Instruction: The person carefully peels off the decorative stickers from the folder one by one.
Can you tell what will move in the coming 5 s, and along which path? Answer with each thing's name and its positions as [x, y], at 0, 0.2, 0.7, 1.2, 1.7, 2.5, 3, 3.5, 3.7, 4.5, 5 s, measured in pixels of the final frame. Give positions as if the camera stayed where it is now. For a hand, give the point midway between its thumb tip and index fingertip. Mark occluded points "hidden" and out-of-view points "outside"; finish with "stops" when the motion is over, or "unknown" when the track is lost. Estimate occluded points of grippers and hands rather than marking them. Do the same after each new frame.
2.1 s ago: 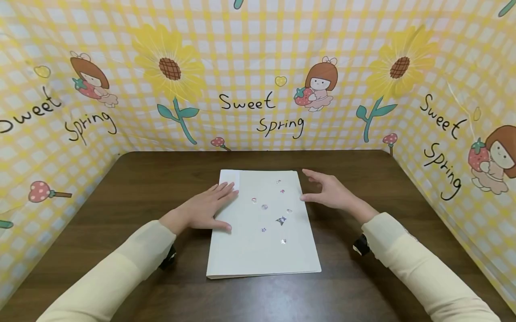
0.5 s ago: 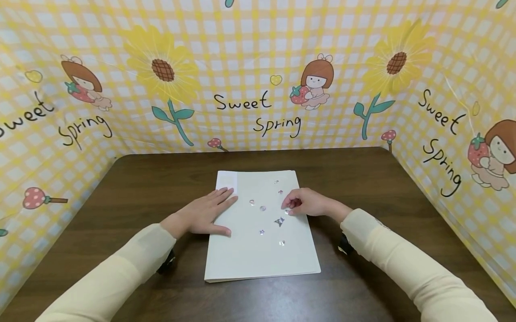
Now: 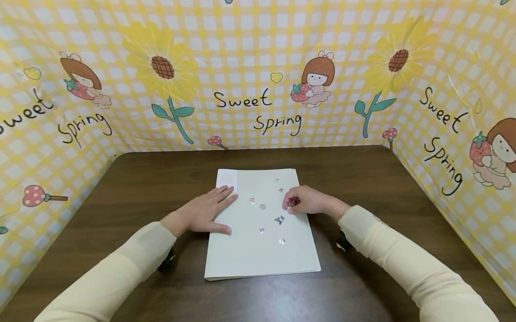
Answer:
small pale sticker: [286, 210] [286, 210] [287, 210] [286, 210] [286, 211] [289, 207] [293, 196] [301, 180] [306, 177] [318, 165] [324, 165]
right hand: [278, 210] [278, 210] [276, 210] [277, 211] [278, 211] [283, 206] [285, 195] [293, 182] [297, 178] [308, 165] [313, 166]

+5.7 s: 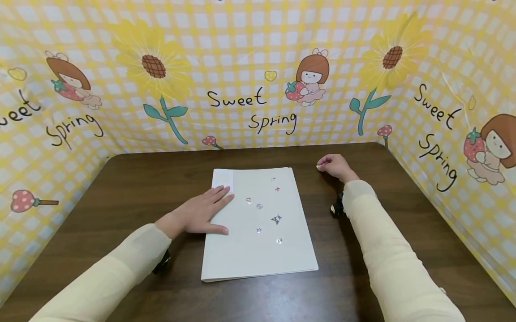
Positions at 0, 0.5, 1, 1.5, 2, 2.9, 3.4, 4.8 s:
right hand: [309, 167] [308, 167] [309, 167] [309, 165] [306, 167] [283, 178] [270, 185] [267, 190]

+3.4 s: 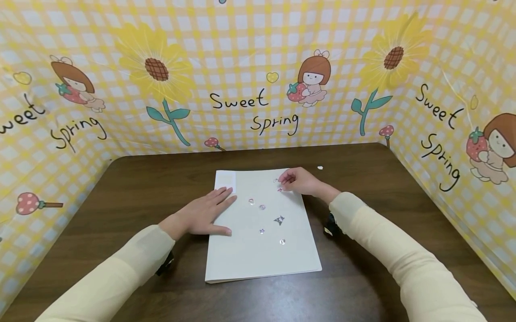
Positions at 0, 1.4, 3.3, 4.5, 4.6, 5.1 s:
small pink sticker: [280, 190] [279, 190] [292, 180] [324, 166] [327, 166] [331, 167]
right hand: [272, 185] [270, 191] [284, 181] [315, 166] [316, 166] [320, 166]

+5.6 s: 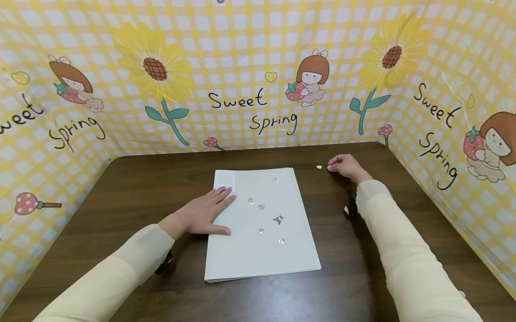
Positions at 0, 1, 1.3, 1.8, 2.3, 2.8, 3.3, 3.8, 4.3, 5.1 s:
right hand: [319, 167] [319, 167] [319, 167] [319, 167] [318, 166] [303, 166] [287, 168] [272, 172] [265, 177] [264, 179]

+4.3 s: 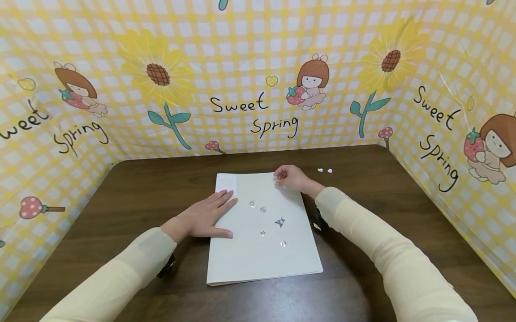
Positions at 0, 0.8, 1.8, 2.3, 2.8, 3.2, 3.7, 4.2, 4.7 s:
small pale flower-shaped sticker: [276, 182] [275, 183] [276, 183] [278, 183] [287, 176] [299, 171] [317, 168] [332, 168] [343, 170]
right hand: [266, 180] [265, 181] [268, 183] [270, 181] [278, 175] [289, 170] [307, 167] [322, 167] [332, 169]

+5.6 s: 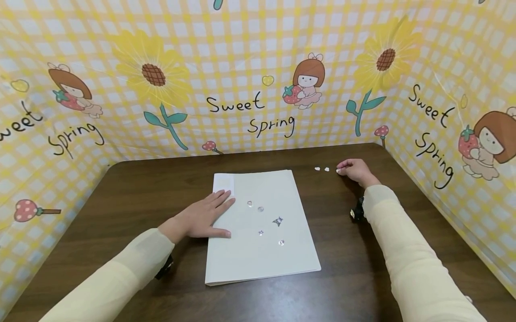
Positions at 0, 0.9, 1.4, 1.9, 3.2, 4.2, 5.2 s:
right hand: [328, 170] [327, 169] [323, 168] [307, 176] [277, 206] [268, 220] [268, 222]

